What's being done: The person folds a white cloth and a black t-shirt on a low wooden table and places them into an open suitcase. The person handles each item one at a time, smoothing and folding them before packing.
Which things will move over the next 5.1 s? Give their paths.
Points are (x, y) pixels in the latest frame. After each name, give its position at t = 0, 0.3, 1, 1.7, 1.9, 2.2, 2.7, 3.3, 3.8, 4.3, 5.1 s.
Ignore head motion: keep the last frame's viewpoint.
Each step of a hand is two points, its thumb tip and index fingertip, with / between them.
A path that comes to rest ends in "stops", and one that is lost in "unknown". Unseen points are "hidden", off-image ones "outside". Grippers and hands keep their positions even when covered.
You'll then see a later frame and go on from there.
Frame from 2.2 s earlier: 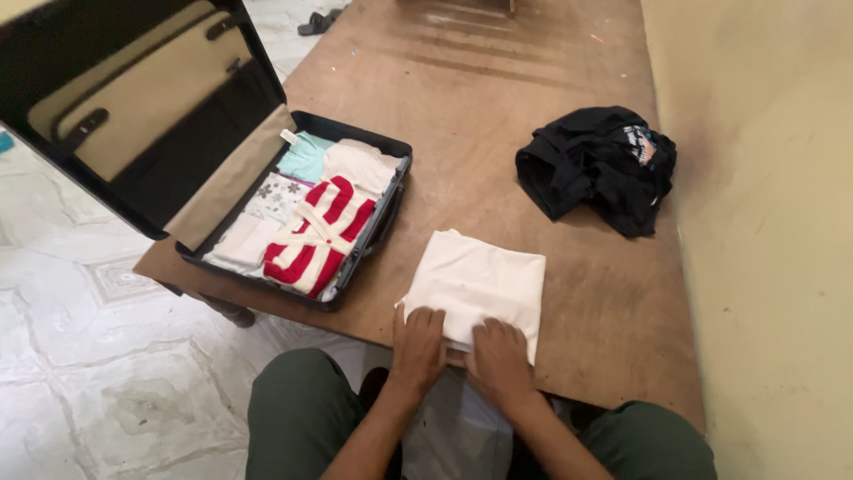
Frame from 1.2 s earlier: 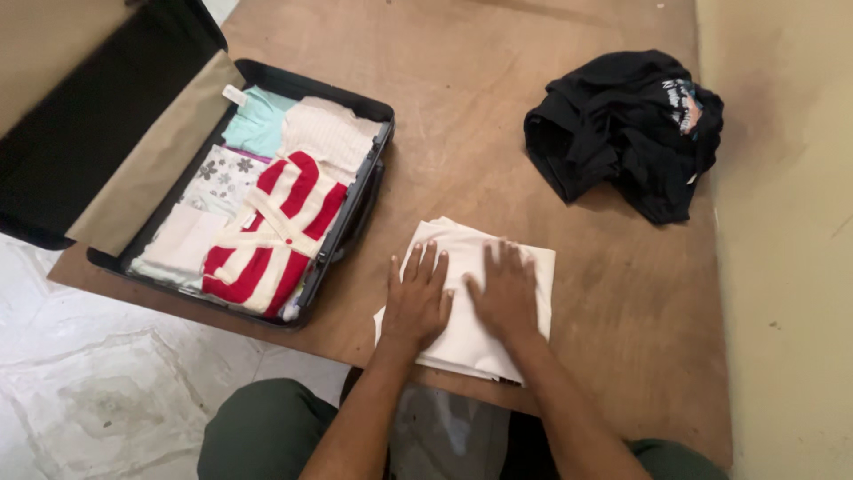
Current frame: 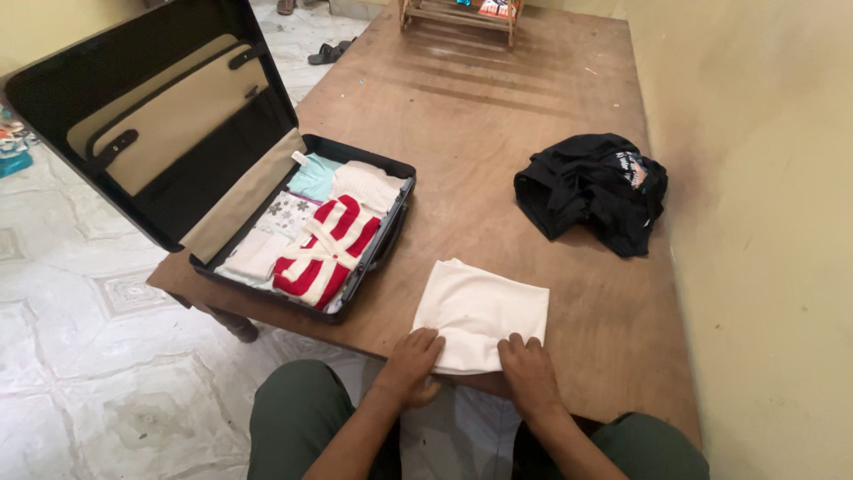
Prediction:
left hand: (431, 378)/(441, 340) (426, 369)/(436, 352) (443, 241)/(425, 220) (420, 343)/(417, 327) (427, 338)/(426, 333) (445, 329)/(432, 324) (421, 316)/(408, 302) (458, 345)/(442, 308) (456, 347)/(441, 309) (460, 396)/(465, 358) (473, 413)/(487, 360)
right hand: (513, 367)/(506, 351) (513, 374)/(504, 355) (560, 275)/(563, 270) (493, 364)/(501, 330) (493, 363)/(501, 329) (494, 363)/(502, 328) (494, 364)/(503, 328) (488, 361)/(498, 329) (485, 335)/(508, 307) (490, 364)/(517, 335) (492, 365)/(506, 348)

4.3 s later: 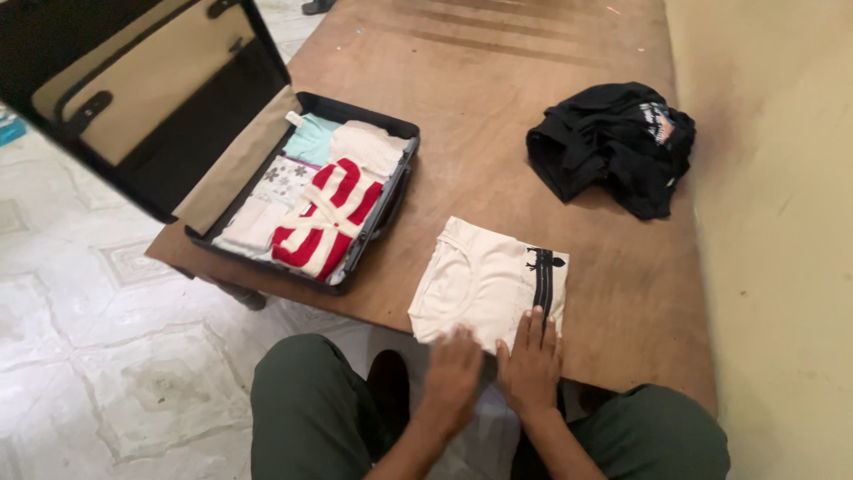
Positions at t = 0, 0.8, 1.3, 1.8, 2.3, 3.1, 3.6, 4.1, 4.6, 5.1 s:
white shirt with black stripe print: (490, 285) (491, 285) (490, 285) (488, 287) (491, 287) (489, 287) (495, 293) (495, 295) (494, 282) (407, 214)
left hand: (468, 375)/(473, 336) (482, 390)/(497, 337) (485, 394)/(495, 335) (492, 336)/(498, 308) (500, 333)/(488, 294) (495, 341)/(487, 301) (450, 305)/(422, 270) (450, 299)/(438, 282) (446, 271)/(437, 258) (347, 202)/(348, 192)
right hand: (500, 342)/(529, 312) (502, 343)/(517, 324) (493, 337)/(514, 309) (500, 335)/(521, 309) (485, 298)/(500, 275) (499, 306)/(516, 277) (534, 297)/(563, 283) (531, 306)/(550, 292) (527, 287)/(526, 268) (448, 211)/(446, 187)

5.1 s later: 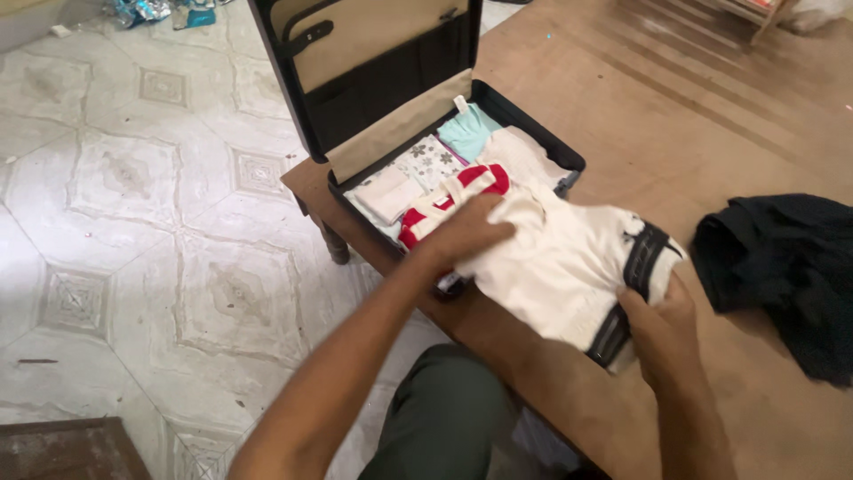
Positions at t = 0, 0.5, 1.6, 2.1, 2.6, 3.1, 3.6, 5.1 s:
white shirt with black stripe print: (562, 267) (432, 199) (443, 201) stops
left hand: (511, 229)/(511, 217) (378, 178)/(377, 161) (509, 317)/(504, 271) (614, 409)/(614, 354) (675, 420)/(661, 350) (710, 403)/(688, 327) (709, 385)/(692, 325) (701, 377)/(688, 323)
right hand: (620, 290)/(626, 261) (456, 217)/(487, 189) (568, 372)/(604, 347) (658, 389)/(717, 380) (690, 380)/(760, 376) (715, 350)/(812, 341) (727, 339)/(820, 333) (780, 335)/(816, 335)

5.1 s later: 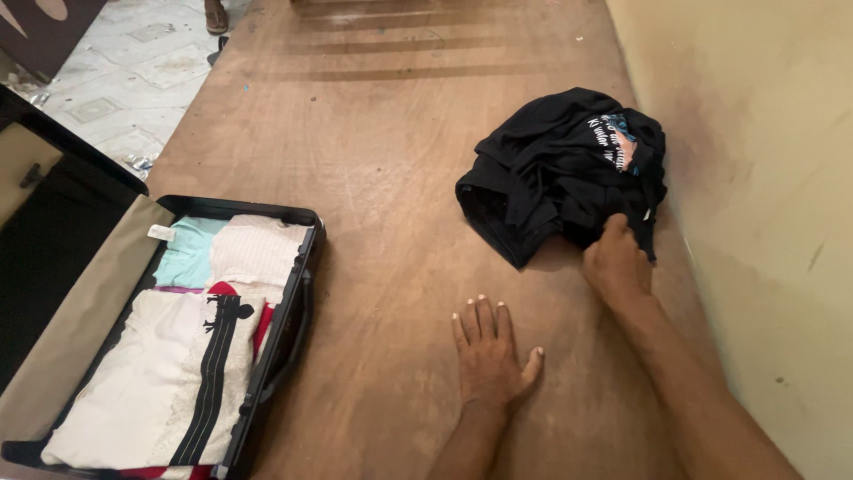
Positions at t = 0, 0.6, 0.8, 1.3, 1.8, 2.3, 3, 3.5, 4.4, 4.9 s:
black graphic t-shirt: (586, 160) (583, 156) (585, 157) (583, 159) (561, 229) (561, 231) (505, 264) (495, 266) (417, 354) (417, 354)
right hand: (580, 247)/(606, 225) (564, 202)/(579, 194) (560, 204)/(581, 197) (553, 214)/(561, 214) (515, 296)/(521, 294) (620, 221)/(631, 216) (513, 282)/(521, 265) (503, 267)/(516, 248) (542, 328)/(549, 301) (532, 334)/(530, 297)

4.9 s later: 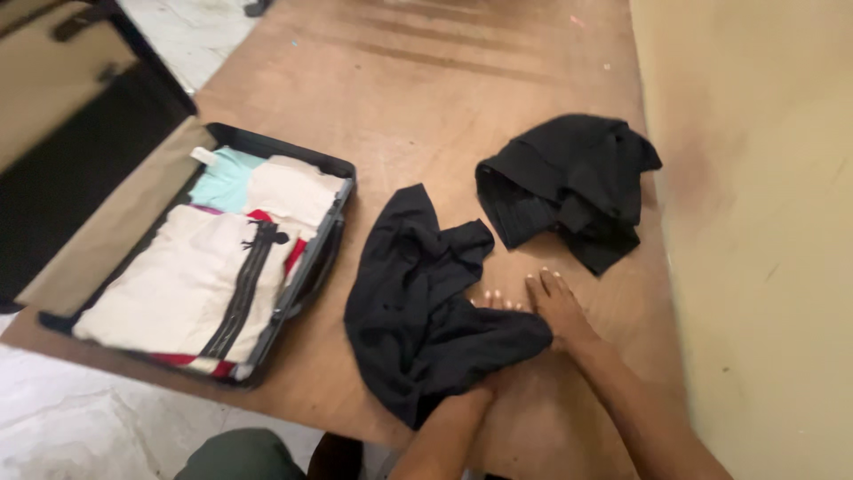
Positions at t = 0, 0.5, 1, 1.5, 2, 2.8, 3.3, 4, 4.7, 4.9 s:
black graphic t-shirt: (421, 307) (422, 316) (411, 353) (403, 374) (409, 387) (418, 396) (419, 399) (413, 410) outside outside
left hand: (516, 328)/(511, 302) outside/(497, 428) (432, 475)/(432, 424) outside/(455, 464) (413, 404)/(418, 395) (367, 367)/(397, 375) (416, 426)/(392, 364) (431, 420)/(440, 404) (400, 367)/(391, 368) (361, 334)/(351, 339)
right hand: (527, 307)/(530, 276) (480, 365)/(488, 360) (463, 402)/(451, 410) (469, 444)/(480, 384) (490, 411)/(494, 399) (498, 385)/(497, 385) (479, 371)/(473, 379) (449, 413)/(455, 380) (455, 432)/(459, 410) (475, 414)/(484, 404)

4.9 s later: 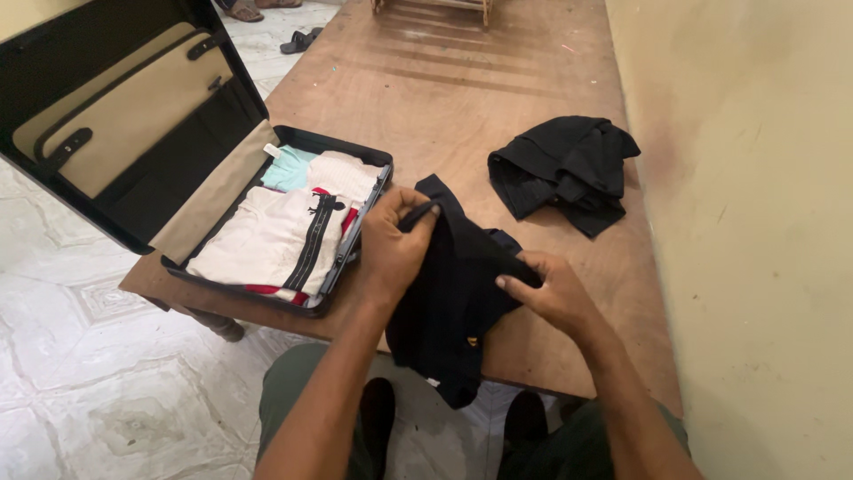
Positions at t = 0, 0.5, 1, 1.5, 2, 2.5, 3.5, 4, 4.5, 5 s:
black graphic t-shirt: (450, 291) (484, 221) (502, 289) (478, 304) (475, 304) stops
left hand: (436, 204)/(429, 208) (367, 31)/(359, 45) (369, 198)/(363, 197) (391, 324)/(389, 309) (412, 337)/(405, 310) (413, 337)/(404, 314) (513, 375)/(474, 333) (634, 411)/(593, 358) (630, 426)/(606, 371) (604, 409)/(595, 368)
right hand: (500, 283)/(505, 282) (576, 230)/(584, 235) (611, 283)/(613, 276) (582, 371)/(583, 345) (512, 349)/(530, 327) (508, 348)/(526, 339) stops

